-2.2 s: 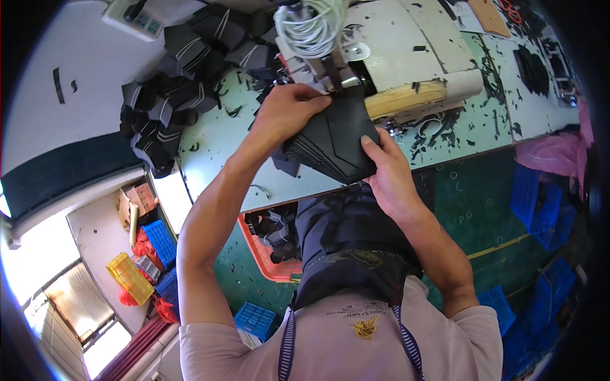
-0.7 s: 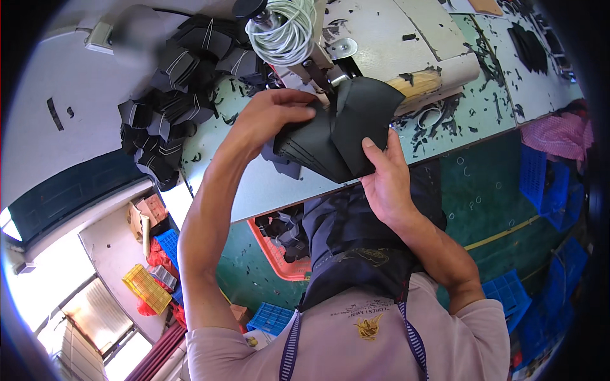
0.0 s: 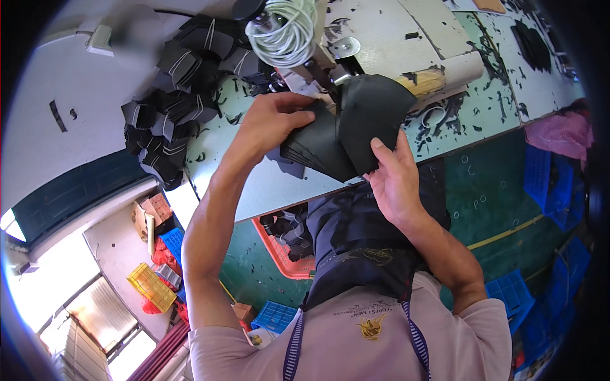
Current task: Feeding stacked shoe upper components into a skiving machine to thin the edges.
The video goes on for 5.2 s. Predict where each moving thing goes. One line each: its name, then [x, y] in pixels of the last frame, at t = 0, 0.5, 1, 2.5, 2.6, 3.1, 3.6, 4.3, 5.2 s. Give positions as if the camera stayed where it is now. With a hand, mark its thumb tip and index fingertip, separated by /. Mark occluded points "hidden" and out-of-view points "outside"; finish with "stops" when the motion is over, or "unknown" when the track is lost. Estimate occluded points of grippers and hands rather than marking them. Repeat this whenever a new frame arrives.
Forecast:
stack of black shoe upper pieces: [351, 129] [350, 130] [355, 126] [371, 128] [371, 126] [412, 90] [422, 57] [329, 141] [348, 126]
left hand: [313, 108]/[313, 104] [318, 111]/[312, 101] [315, 105]/[313, 101] [314, 109]/[310, 100] [318, 101]/[312, 97] [402, 132]/[378, 75] [409, 81]/[386, 29] [317, 114]/[313, 117] [322, 106]/[321, 109]
right hand: [376, 141]/[377, 116] [377, 145]/[377, 119] [382, 142]/[379, 118] [393, 153]/[388, 130] [395, 150]/[388, 127] [419, 126]/[433, 79] [433, 76]/[431, 38] [364, 132]/[359, 127] [388, 128]/[384, 125]

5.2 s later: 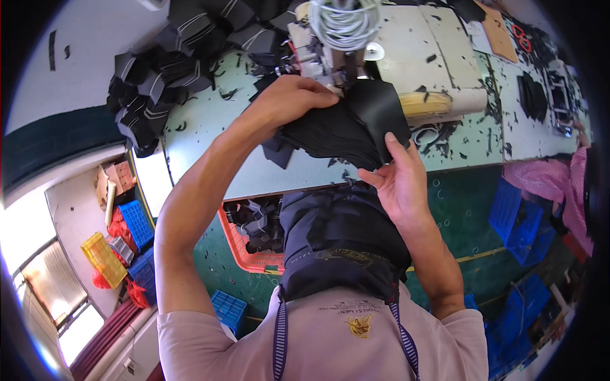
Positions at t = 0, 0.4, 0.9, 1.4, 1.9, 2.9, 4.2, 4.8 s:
stack of black shoe upper pieces: [351, 126] [352, 125] [353, 124] [353, 123] [363, 122] [366, 119] [385, 117] [391, 113]
left hand: [330, 100]/[326, 103] [334, 98]/[321, 102] [328, 101]/[324, 102] [326, 103]/[319, 99] [334, 101]/[329, 97] [330, 100]/[323, 95] [324, 112]/[318, 105] [325, 108]/[319, 108]
right hand: [390, 136]/[386, 132] [387, 140]/[386, 137] [387, 141]/[389, 140] [391, 141]/[390, 140] [401, 141]/[400, 133] [403, 141]/[402, 132] [414, 145]/[408, 140] [412, 145]/[408, 134]

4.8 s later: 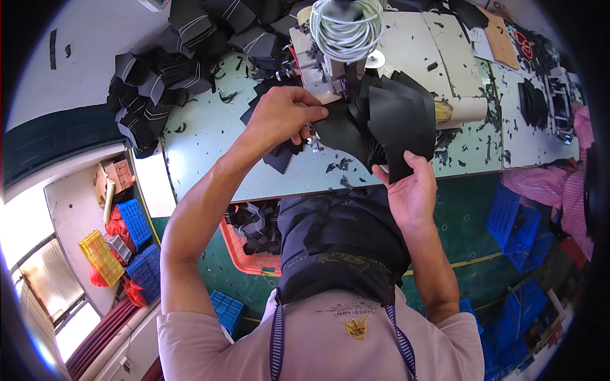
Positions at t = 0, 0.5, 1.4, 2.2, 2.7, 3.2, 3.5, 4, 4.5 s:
stack of black shoe upper pieces: [389, 122] [405, 136] [335, 259] [321, 142] [320, 132] [326, 132] stops
left hand: [323, 116]/[317, 115] [365, 176]/[357, 154] [325, 269]/[331, 240] [319, 124]/[318, 117] [325, 108]/[322, 111] [323, 105]/[320, 104] [318, 115]/[317, 112] stops
right hand: [409, 154]/[406, 142] [412, 179]/[417, 150] [343, 266]/[334, 233] [368, 134]/[371, 122] [391, 109]/[384, 75] [404, 115]/[398, 103] [403, 101]/[396, 89] [408, 106]/[395, 92] [413, 107]/[398, 90]

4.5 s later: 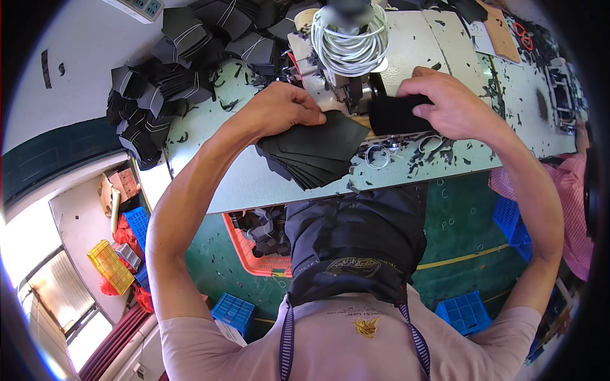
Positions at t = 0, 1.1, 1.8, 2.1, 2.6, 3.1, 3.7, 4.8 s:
stack of black shoe upper pieces: [334, 138] [354, 129] [355, 128] [363, 124] [367, 125] [377, 121] [389, 116] [412, 109]
left hand: [323, 119]/[321, 116] [341, 113]/[336, 105] [322, 121]/[321, 113] [334, 118]/[329, 111] [334, 122]/[333, 113] [336, 119]/[332, 113] [327, 122]/[323, 116] [276, 116]/[275, 127]
right hand: [420, 110]/[405, 93] [418, 110]/[393, 88] [423, 111]/[398, 83] [414, 107]/[389, 82] [420, 108]/[393, 81] [423, 110]/[393, 84] [422, 114]/[394, 86] [440, 121]/[411, 87]

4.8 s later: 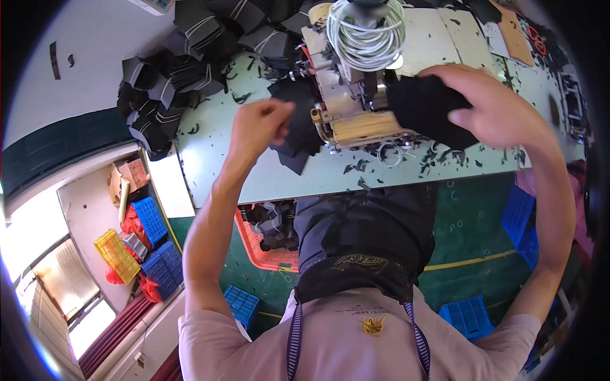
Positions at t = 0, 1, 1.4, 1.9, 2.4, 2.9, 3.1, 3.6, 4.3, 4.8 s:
stack of black shoe upper pieces: [431, 110] [489, 146] stops
stack of black shoe upper pieces: [295, 122] [290, 126] [279, 151] [274, 151] [266, 140] [266, 178] [282, 164] [336, 166] [345, 146] [361, 139]
left hand: [293, 109]/[291, 120] [292, 124]/[269, 114] [270, 170]/[260, 141] [274, 168]/[255, 135] [272, 156]/[268, 143] [228, 162]/[246, 114] [267, 168]/[260, 111] [304, 149]/[322, 107] [345, 109]/[337, 108] [354, 105]/[342, 103]
right hand: [458, 123]/[431, 87] [448, 165]/[450, 153] [296, 156]/[288, 117] [275, 145]/[276, 124] [282, 122]/[284, 112] [305, 173]/[279, 174] [330, 161]/[299, 164] [363, 178]/[360, 151] [386, 148]/[374, 138] [391, 154]/[383, 139]

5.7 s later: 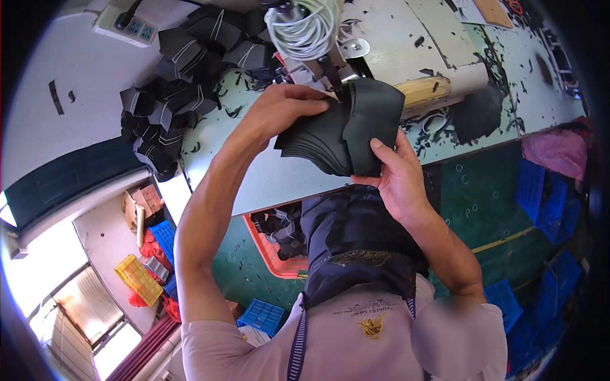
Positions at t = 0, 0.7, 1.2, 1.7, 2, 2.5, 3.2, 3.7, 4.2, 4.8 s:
stack of black shoe upper pieces: [345, 129] [347, 129] [356, 121] [363, 125] [364, 122] [359, 131] [372, 126] [389, 127] [381, 139] [339, 261]
left hand: [325, 103]/[321, 102] [321, 107]/[319, 105] [325, 104]/[318, 98] [329, 106]/[326, 101] [330, 100]/[324, 98] [326, 109]/[317, 108] [325, 106]/[324, 101] [322, 114]/[321, 99] [351, 156]/[343, 133] [331, 271]/[337, 236]
right hand: [376, 139]/[371, 125] [378, 140]/[376, 123] [380, 138]/[378, 122] [387, 145]/[385, 126] [388, 143]/[383, 125] [387, 151]/[379, 138] [394, 149]/[385, 133] [401, 155]/[394, 138] [383, 176]/[382, 143] [356, 265]/[343, 229]

